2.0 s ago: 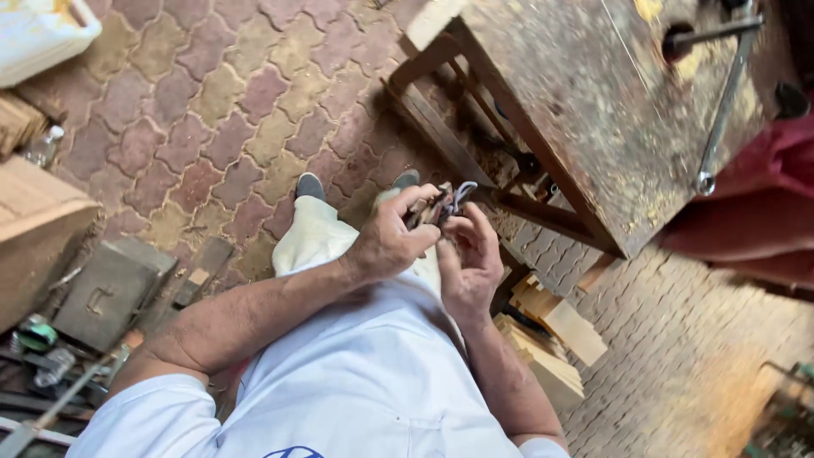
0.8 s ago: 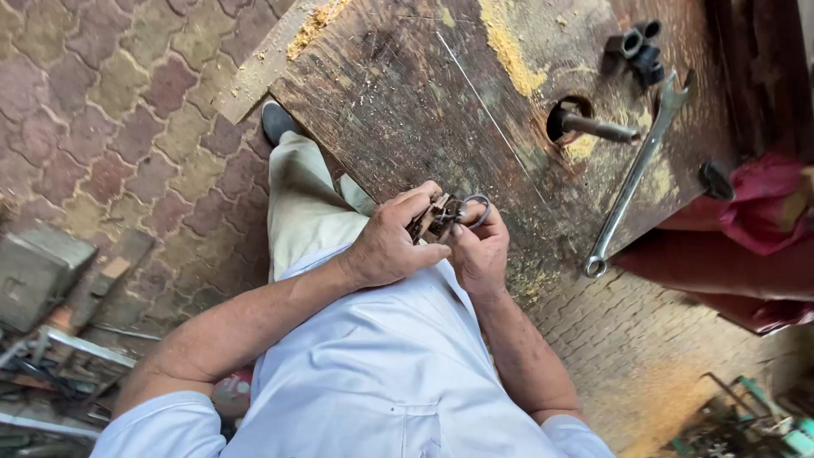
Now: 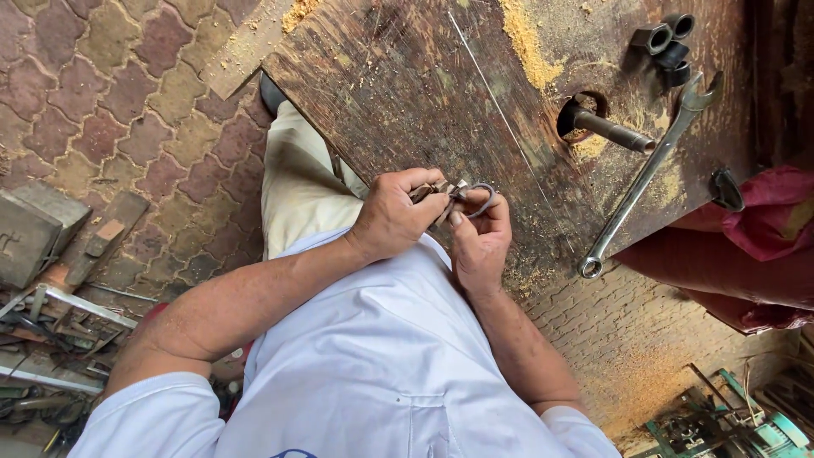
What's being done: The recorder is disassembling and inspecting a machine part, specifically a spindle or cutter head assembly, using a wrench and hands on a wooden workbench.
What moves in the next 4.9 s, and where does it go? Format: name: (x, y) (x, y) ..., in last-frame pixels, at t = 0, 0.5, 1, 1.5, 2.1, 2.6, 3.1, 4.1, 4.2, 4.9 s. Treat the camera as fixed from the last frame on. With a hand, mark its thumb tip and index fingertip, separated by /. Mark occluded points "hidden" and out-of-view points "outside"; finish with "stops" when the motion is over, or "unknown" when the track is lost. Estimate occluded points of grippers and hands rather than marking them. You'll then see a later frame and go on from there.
reddish metal cutter head: (439, 200) (440, 196) (444, 200) (430, 193) (407, 196) (322, 240) (169, 368) outside outside outside
metal wire loop hook: (477, 200) (475, 198) (471, 208) (473, 221) (513, 225) (419, 176) (147, 162) hidden hidden hidden
left hand: (443, 195)/(442, 199) (443, 194)/(446, 194) (453, 213)/(450, 209) (428, 195)/(438, 180) (399, 195)/(408, 180) (312, 250)/(316, 226) (167, 377)/(159, 367) outside outside outside
right hand: (456, 215)/(468, 198) (464, 208)/(468, 202) (466, 211)/(466, 208) (474, 239)/(477, 233) (523, 252)/(522, 238) (428, 190)/(421, 180) (116, 172)/(124, 161) outside outside outside

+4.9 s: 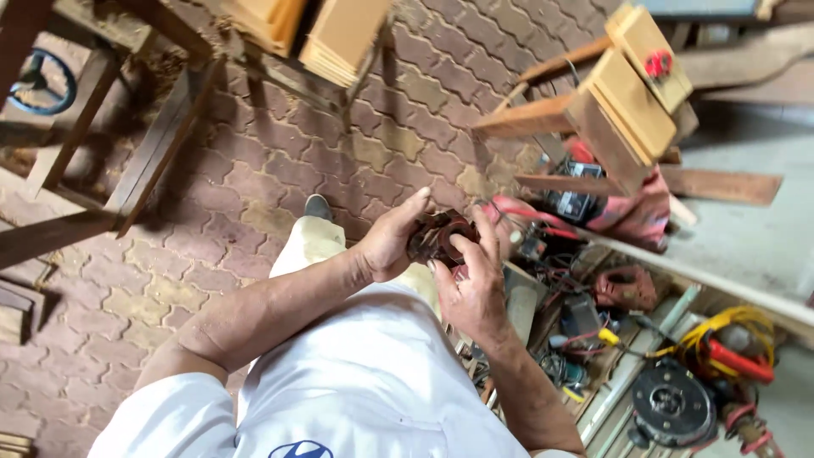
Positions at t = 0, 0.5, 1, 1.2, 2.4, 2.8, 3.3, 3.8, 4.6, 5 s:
reddish metal cutter head: (441, 238) (347, 176) (268, 77) (178, 64) outside outside outside outside outside outside
left hand: (421, 192)/(457, 216) (315, 138)/(357, 154) (236, 57)/(261, 48) (172, 74)/(171, 53) outside outside outside outside outside outside
right hand: (435, 263)/(452, 237) (351, 205)/(353, 179) (282, 117)/(271, 97) (200, 95)/(177, 67) outside outside outside outside outside outside

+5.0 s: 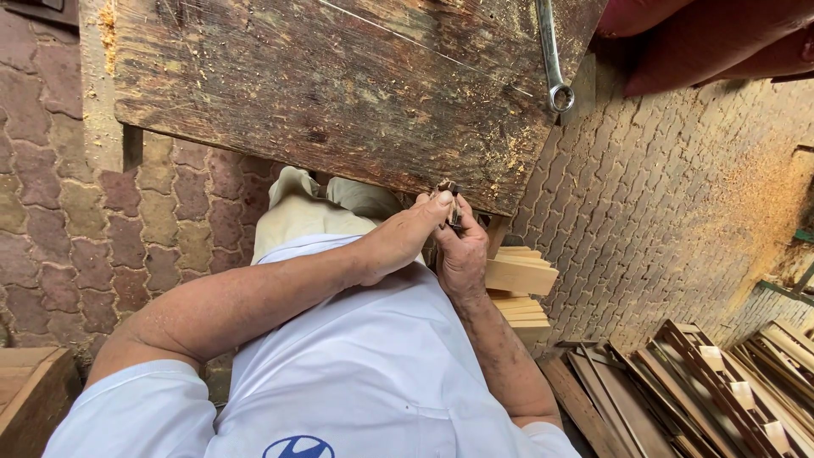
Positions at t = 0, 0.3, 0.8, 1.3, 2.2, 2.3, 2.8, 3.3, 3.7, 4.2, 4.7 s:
reddish metal cutter head: (449, 206) (440, 209) (483, 202) (566, 194) (582, 213) (583, 214) (584, 221) (575, 222) (560, 210) (523, 178) (542, 151)
left hand: (442, 197)/(465, 205) (428, 200)/(449, 220) (466, 174)/(495, 191) (542, 161)/(591, 192) (564, 177)/(601, 222) (565, 177)/(603, 223) (571, 184)/(596, 236) (565, 186)/(582, 239) (546, 174)/(573, 226) (505, 148)/(545, 175) (526, 133)/(551, 156)
right hand: (435, 223)/(438, 198) (426, 229)/(426, 213) (457, 230)/(466, 207) (558, 247)/(538, 204) (581, 263)/(584, 222) (580, 263)/(586, 221) (572, 262)/(584, 225) (557, 265)/(571, 225) (543, 252)/(556, 217) (509, 213)/(518, 179) (536, 185)/(541, 151)

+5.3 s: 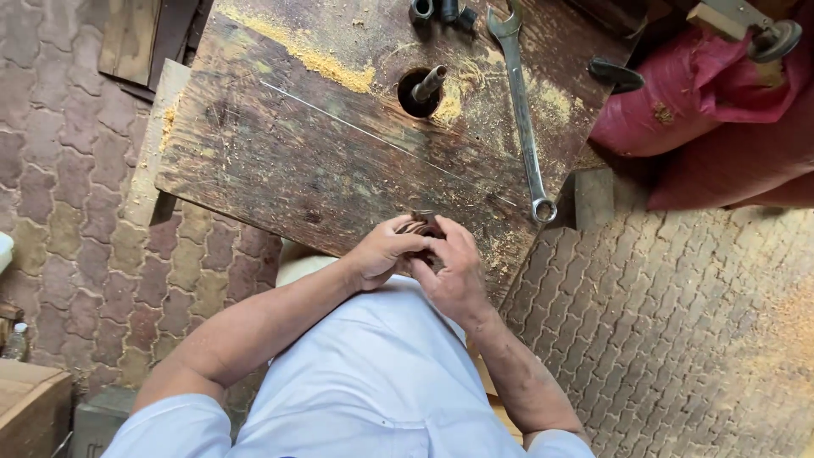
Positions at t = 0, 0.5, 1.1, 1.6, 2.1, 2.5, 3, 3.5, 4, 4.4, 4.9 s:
reddish metal cutter head: (421, 235) (395, 224) (353, 198) (367, 219) (340, 226) (341, 227) (336, 237) (340, 234) (346, 231) (373, 215) (393, 211)
dark steel spacer sleeve: (449, 9) (449, 9) (464, 30) (464, 75) (436, 80) (411, 94) stops
dark steel spacer sleeve: (467, 19) (467, 19) (469, 53) (471, 87) (472, 76) (474, 67) (450, 58) (437, 74) (412, 91) stops
left hand: (427, 242)/(435, 225) (384, 232)/(408, 216) (345, 205)/(367, 191) (357, 226)/(380, 215) (331, 233)/(352, 218) (332, 234)/(354, 219) (328, 243)/(348, 228) (333, 242)/(352, 227) (340, 235)/(358, 223) (366, 218)/(384, 205) (378, 188)/(403, 200)
right hand: (413, 259)/(421, 240) (454, 131)/(460, 117) (462, 36)/(465, 24) (457, 64)/(447, 65) (431, 68)/(438, 60) (454, 44)/(455, 52) (436, 71)/(437, 39) (435, 90)/(422, 46) (444, 120)/(447, 94) (390, 209)/(385, 189) (408, 205)/(402, 198)

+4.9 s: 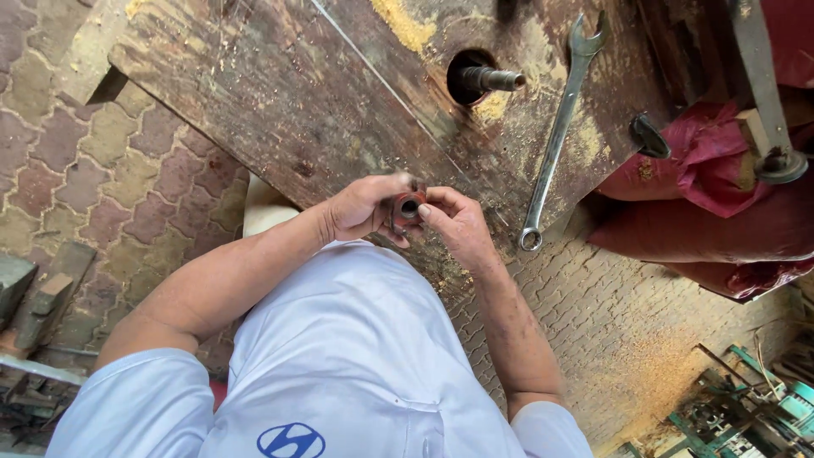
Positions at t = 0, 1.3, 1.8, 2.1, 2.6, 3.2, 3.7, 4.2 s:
reddish metal cutter head: (407, 209) (384, 201) (379, 201) (381, 198) (391, 206) (399, 200) (395, 192) (399, 192)
dark steel spacer sleeve: (474, 79) (525, 118) (481, 162) stops
left hand: (403, 182)/(422, 202) (376, 195)/(395, 195) (374, 196)/(392, 196) (378, 194)/(396, 192) (395, 197)/(398, 203) (407, 198)/(389, 197) (390, 195)/(385, 195) (392, 191)/(380, 196)
right hand: (425, 208)/(419, 196) (507, 129)/(524, 114) (466, 167)/(486, 150) (462, 172)/(483, 152) (394, 210)/(394, 202) (402, 209)/(402, 195) (399, 201)/(400, 194) (399, 198)/(403, 193)

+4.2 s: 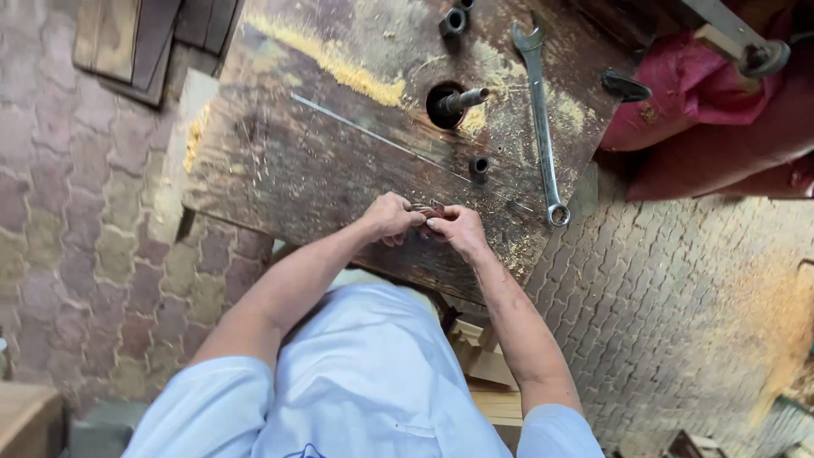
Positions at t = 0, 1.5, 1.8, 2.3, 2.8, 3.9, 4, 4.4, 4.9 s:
short steel spacer ring: hidden (479, 159) (479, 159) (479, 159) (479, 159) (479, 159) (479, 159) (473, 166) (494, 174)
left hand: (421, 216)/(413, 225) (563, 142)/(597, 120) (554, 147)/(588, 124) (565, 151)/(590, 125) (547, 151)/(580, 122) (559, 151)/(551, 120) (561, 151)/(545, 122) (563, 154)/(552, 122) (568, 148)/(561, 115)
right hand: (429, 221)/(431, 215) (509, 239)/(508, 239) (465, 221)/(462, 222) (464, 188)/(466, 183) (451, 219)/(450, 214) (466, 180)/(477, 171) (471, 172)/(478, 161) (470, 172)/(469, 174) (490, 180)/(490, 171)

